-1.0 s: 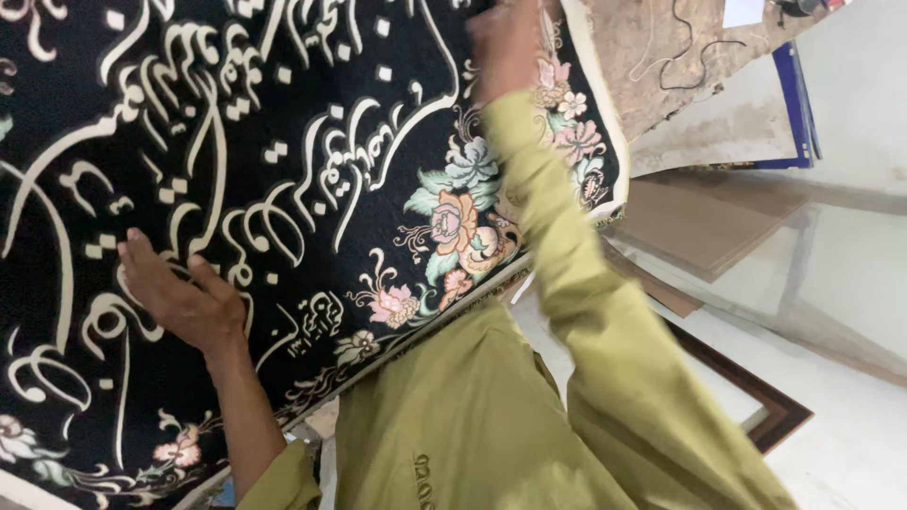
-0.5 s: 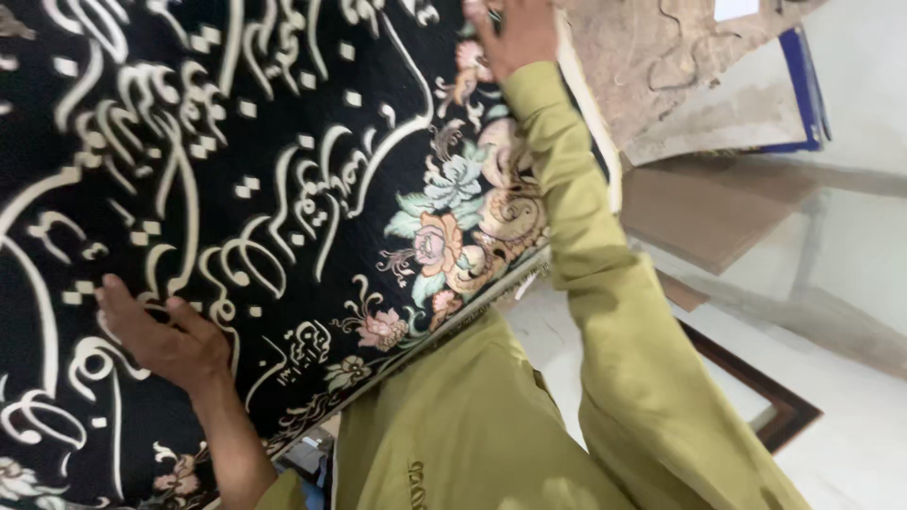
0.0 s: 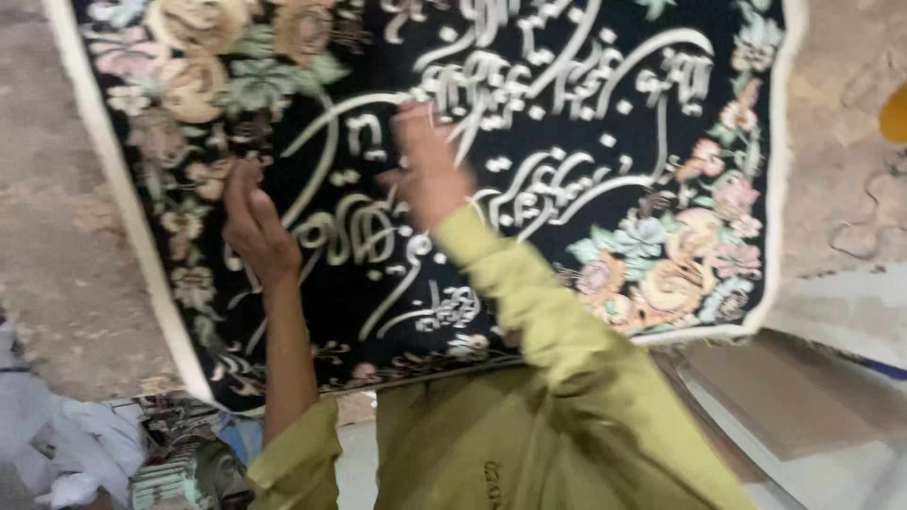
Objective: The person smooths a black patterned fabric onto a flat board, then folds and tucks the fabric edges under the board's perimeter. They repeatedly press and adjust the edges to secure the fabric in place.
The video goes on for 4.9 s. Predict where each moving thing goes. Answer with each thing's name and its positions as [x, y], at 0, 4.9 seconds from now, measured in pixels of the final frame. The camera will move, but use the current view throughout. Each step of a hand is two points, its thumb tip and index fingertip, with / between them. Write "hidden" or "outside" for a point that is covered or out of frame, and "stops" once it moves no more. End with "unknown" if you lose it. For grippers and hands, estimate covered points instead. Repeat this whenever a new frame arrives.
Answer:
black floral calligraphy fabric with cream border: [446, 85] [431, 131]
left hand: [264, 190]/[246, 161] [202, 165]/[159, 146]

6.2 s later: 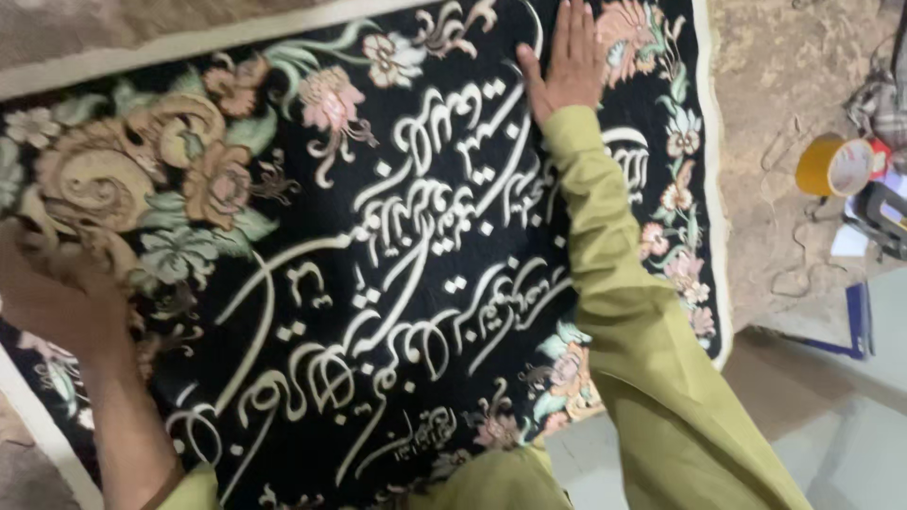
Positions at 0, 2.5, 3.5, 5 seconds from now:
left hand: [63, 234]/[27, 208] [335, 110]/[290, 54] outside [44, 120]/outside
right hand: [507, 47]/outside outside [45, 180]/outside [120, 141]/[89, 77]

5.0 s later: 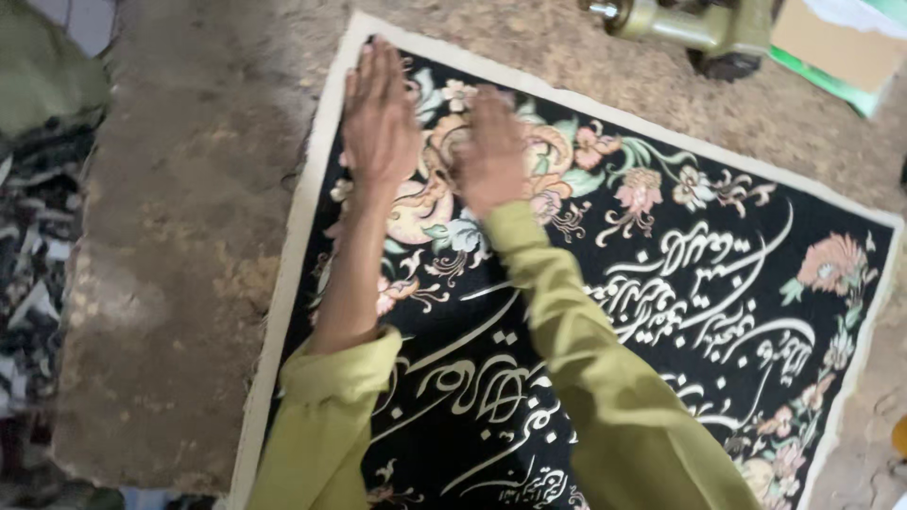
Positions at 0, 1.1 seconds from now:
black floral calligraphy fabric with cream border: [592, 305] [552, 313]
right hand: [460, 133]/[474, 84] [716, 214]/[779, 196]

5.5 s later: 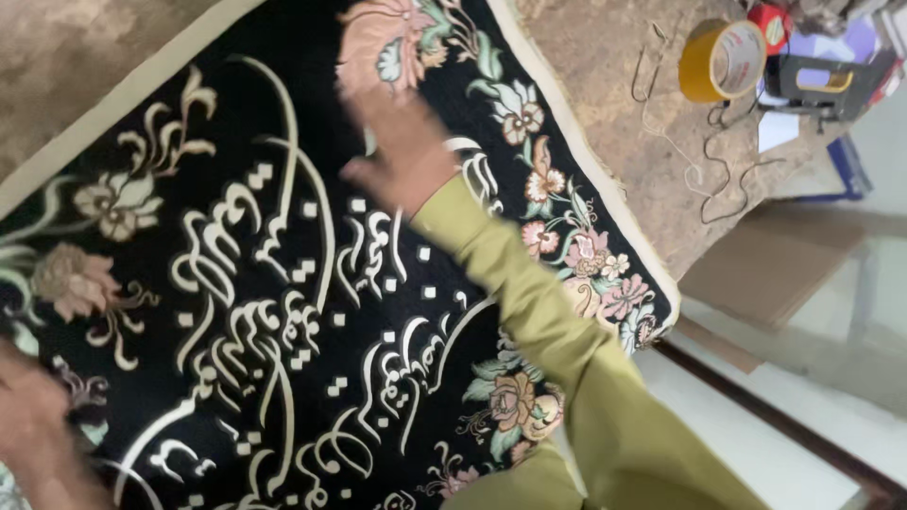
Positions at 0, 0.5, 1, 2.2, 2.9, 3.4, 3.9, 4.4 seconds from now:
black floral calligraphy fabric with cream border: [227, 375] [224, 366] [226, 371] [235, 317] [267, 334] [248, 349] [267, 323] [257, 342]
right hand: [354, 171]/[354, 92] [506, 17]/outside [495, 31]/[514, 7] [472, 60]/[498, 57] [493, 47]/[508, 36] [487, 50]/[479, 25] [488, 56]/[491, 26] [495, 42]/[500, 17]

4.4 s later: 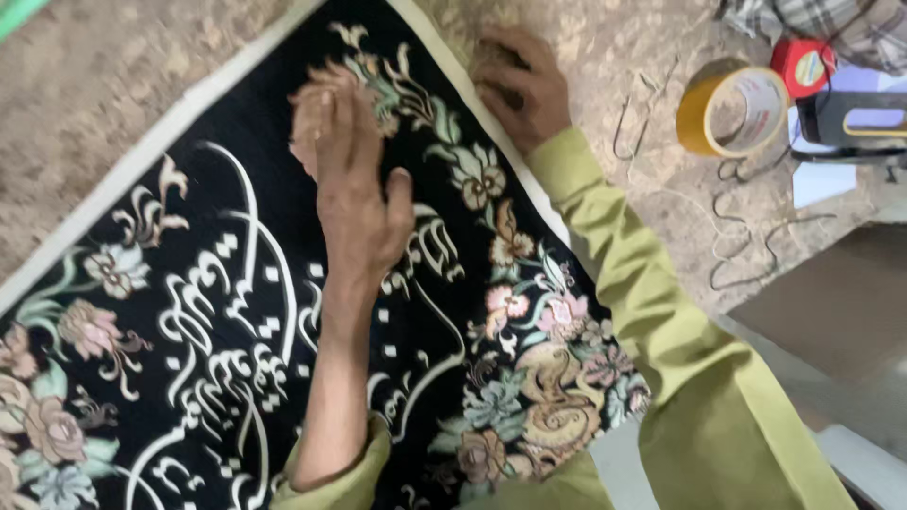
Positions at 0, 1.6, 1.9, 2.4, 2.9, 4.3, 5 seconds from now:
black floral calligraphy fabric with cream border: [210, 404] [246, 397] [253, 418] [252, 417] [236, 403] [241, 429] [240, 420]
right hand: [480, 86]/[480, 64] [516, 164]/[538, 138] [538, 205]/[560, 189] [532, 199]/[559, 187] [520, 217]/[560, 199] [548, 213]/[564, 216] [525, 208]/[549, 207]

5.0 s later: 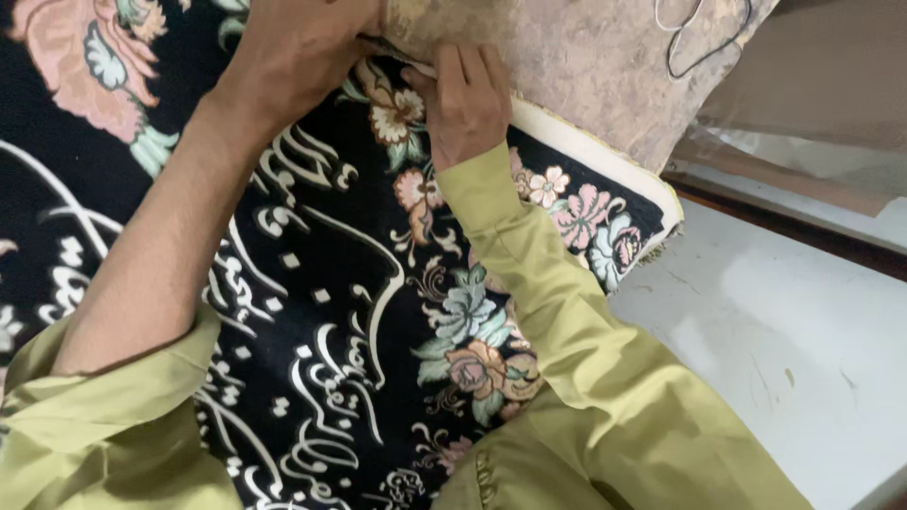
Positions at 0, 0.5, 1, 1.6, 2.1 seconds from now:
left hand: [364, 32]/[368, 33] [383, 39]/[370, 52] [330, 13]/outside [441, 66]/[347, 36] [432, 142]/[322, 155]
right hand: [412, 69]/[435, 53] [419, 57]/[443, 43] [438, 41]/[433, 5] [449, 36]/[404, 15] [431, 4]/[393, 6]

